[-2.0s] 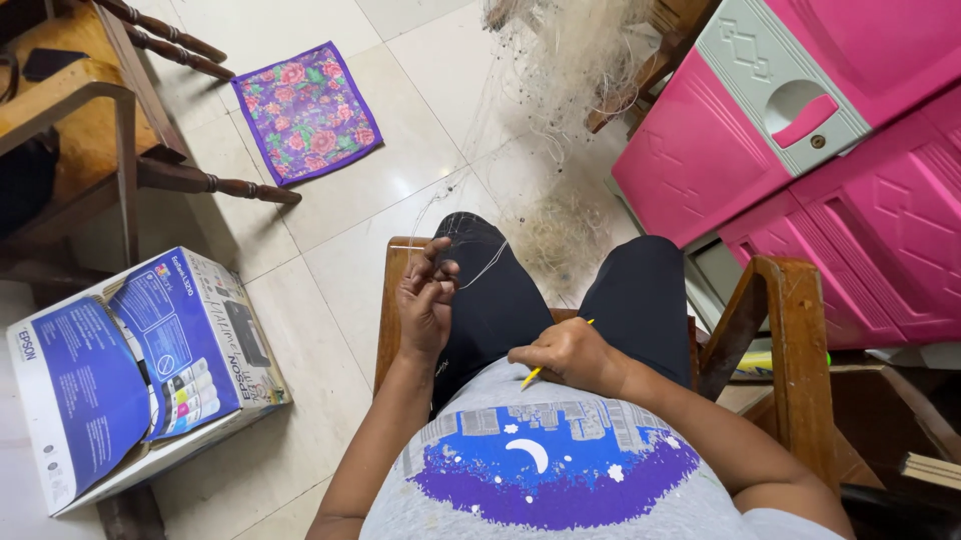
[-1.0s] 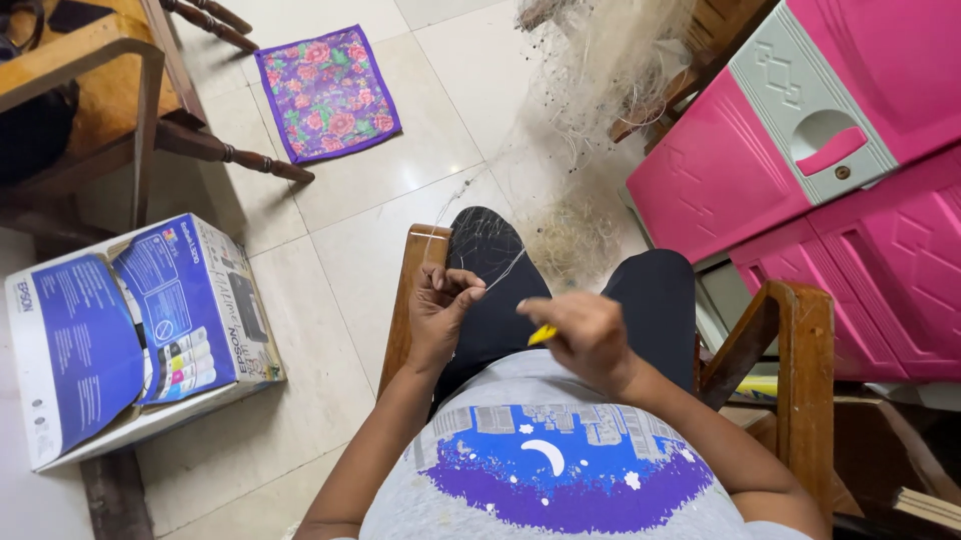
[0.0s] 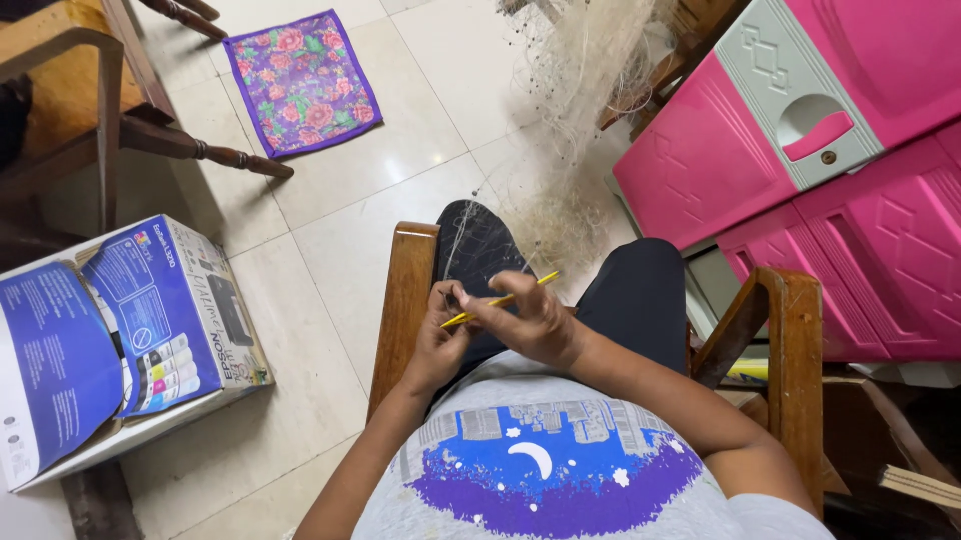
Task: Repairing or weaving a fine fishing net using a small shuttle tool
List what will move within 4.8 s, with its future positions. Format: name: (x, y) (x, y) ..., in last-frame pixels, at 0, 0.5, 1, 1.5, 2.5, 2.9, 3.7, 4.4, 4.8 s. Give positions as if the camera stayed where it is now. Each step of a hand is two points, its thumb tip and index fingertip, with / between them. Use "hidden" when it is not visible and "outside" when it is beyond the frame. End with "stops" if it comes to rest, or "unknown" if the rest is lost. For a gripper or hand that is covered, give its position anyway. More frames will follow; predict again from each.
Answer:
yellow netting shuttle: (500, 300) (364, 398) (310, 436) (486, 239) (493, 341) (510, 328) (527, 352) (526, 348) (527, 344)
left hand: (474, 316)/(457, 300) (483, 305)/(448, 287) (460, 284)/(455, 284) (444, 276)/(450, 280) (444, 282)/(454, 288) (463, 288)/(474, 294) (429, 280)/(442, 286) (422, 279)/(437, 285) (415, 278)/(429, 291)
right hand: (480, 313)/(473, 302) (371, 407)/(361, 407) (317, 433)/(307, 448) (465, 254)/(463, 260) (491, 332)/(488, 326) (508, 331)/(494, 317) (490, 354)/(480, 351) (489, 360)/(489, 362) (497, 363)/(493, 357)

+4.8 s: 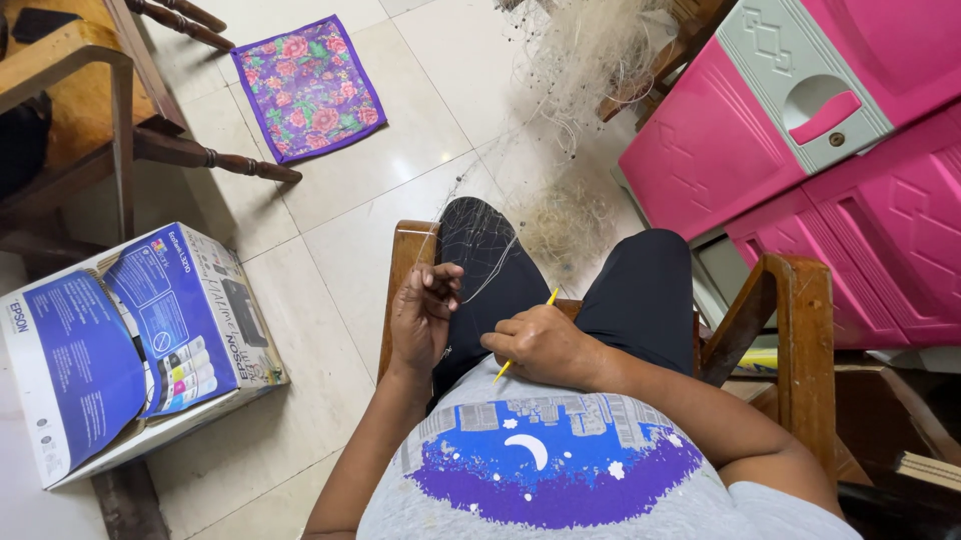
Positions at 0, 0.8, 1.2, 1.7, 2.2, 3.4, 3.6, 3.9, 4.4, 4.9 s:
yellow netting shuttle: (527, 334) (529, 349) (516, 358) (518, 359) hidden (538, 292) (529, 298) (517, 308) (493, 319) (580, 307)
fine translucent fishing net: (559, 105) (554, 110) (558, 106) (557, 115) (553, 123) (553, 123) (555, 124) (555, 125) (550, 123) (557, 118)
left hand: (413, 272)/(427, 285) (460, 303)/(441, 298) (471, 316)/(427, 293) (471, 323)/(429, 301) (471, 317)/(439, 304) (383, 333)/(446, 309) (373, 326)/(449, 311) (376, 321)/(453, 313) (419, 358)/(464, 318) (475, 307)/(454, 310)
right hand: (498, 354)/(493, 349) (490, 361)/(475, 365) (481, 358)/(463, 354) (482, 359)/(467, 359) (531, 305)/(515, 287) (500, 302)/(509, 303) (497, 312)/(509, 313) (491, 327)/(496, 326) (488, 344)/(498, 343) (561, 313)/(562, 288)

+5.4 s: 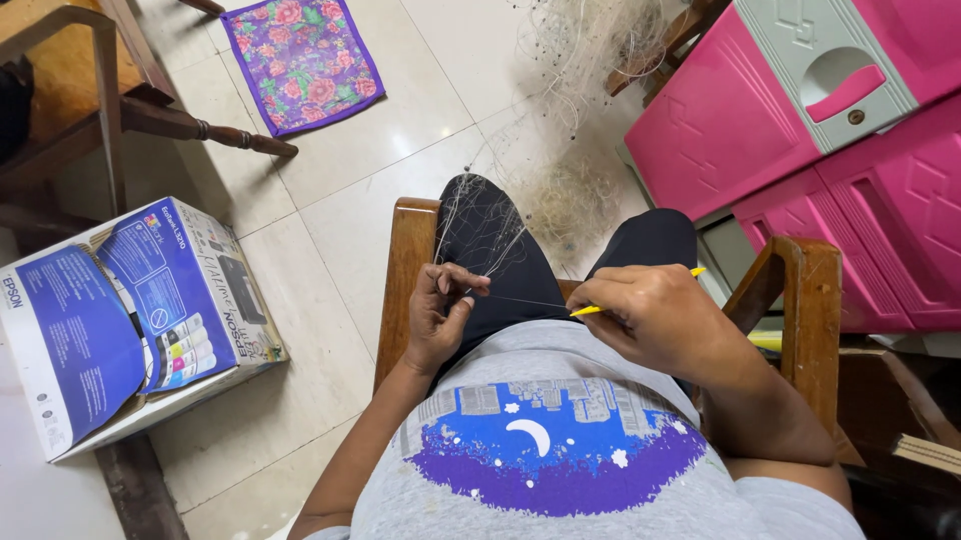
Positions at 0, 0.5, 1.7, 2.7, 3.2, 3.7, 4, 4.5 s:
yellow netting shuttle: (638, 293) (639, 312) (542, 246) (493, 324) (627, 309) (665, 310) (641, 321) (571, 267)
left hand: (473, 293)/(450, 297) (482, 293)/(453, 296) (473, 271)/(459, 281) (488, 255)/(471, 270) (464, 245)/(450, 257) (469, 247)/(450, 258) (473, 249)/(443, 260) (486, 241)/(496, 258)
right hand: (580, 313)/(579, 310) (575, 327)/(567, 327) (502, 263)/(504, 256) (469, 376)/(461, 366) (653, 307)/(629, 320) (640, 322)/(635, 290) (623, 328)/(615, 324) (558, 273)/(550, 265)

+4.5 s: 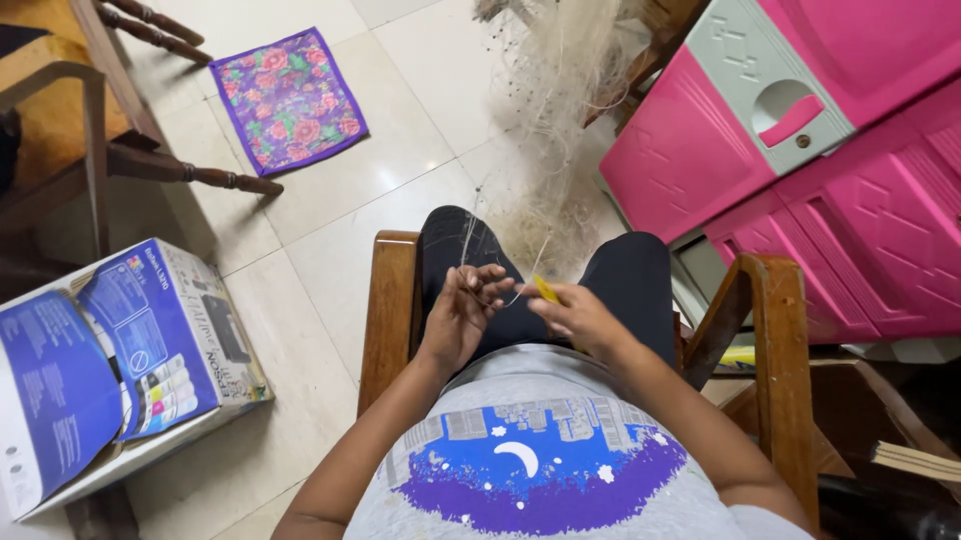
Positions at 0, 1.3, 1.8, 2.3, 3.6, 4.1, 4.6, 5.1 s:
yellow netting shuttle: (547, 291) (661, 320) (693, 309) (702, 305) (641, 306) (701, 313) stops
fine translucent fishing net: (541, 123) (598, 127) (596, 155) (596, 153) (589, 120) (614, 123) (610, 124) (603, 125)
left hand: (464, 269)/(474, 285) (499, 227)/(500, 223) (498, 275)/(500, 274) (510, 279)/(512, 280) (582, 274)/(592, 257) (545, 237)/(560, 223) (545, 253)/(547, 254) (544, 258)/(534, 245)
right hand: (534, 297)/(527, 289) (653, 294)/(641, 316) (697, 277)/(682, 293) (710, 269)/(695, 282) (612, 282)/(603, 289) (704, 278)/(686, 285) (736, 269)/(710, 274) (705, 295)/(705, 303)

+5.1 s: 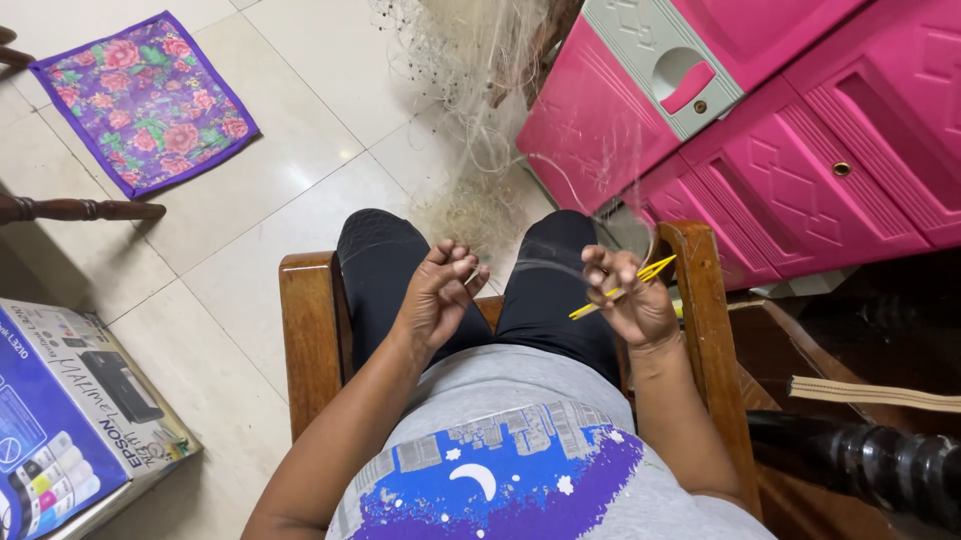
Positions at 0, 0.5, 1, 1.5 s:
yellow netting shuttle: (623, 287) (641, 278) (644, 284) (634, 286)
right hand: (625, 273)/(626, 280) (633, 257)/(613, 239) (654, 251)/(650, 268) (638, 247)/(637, 261)

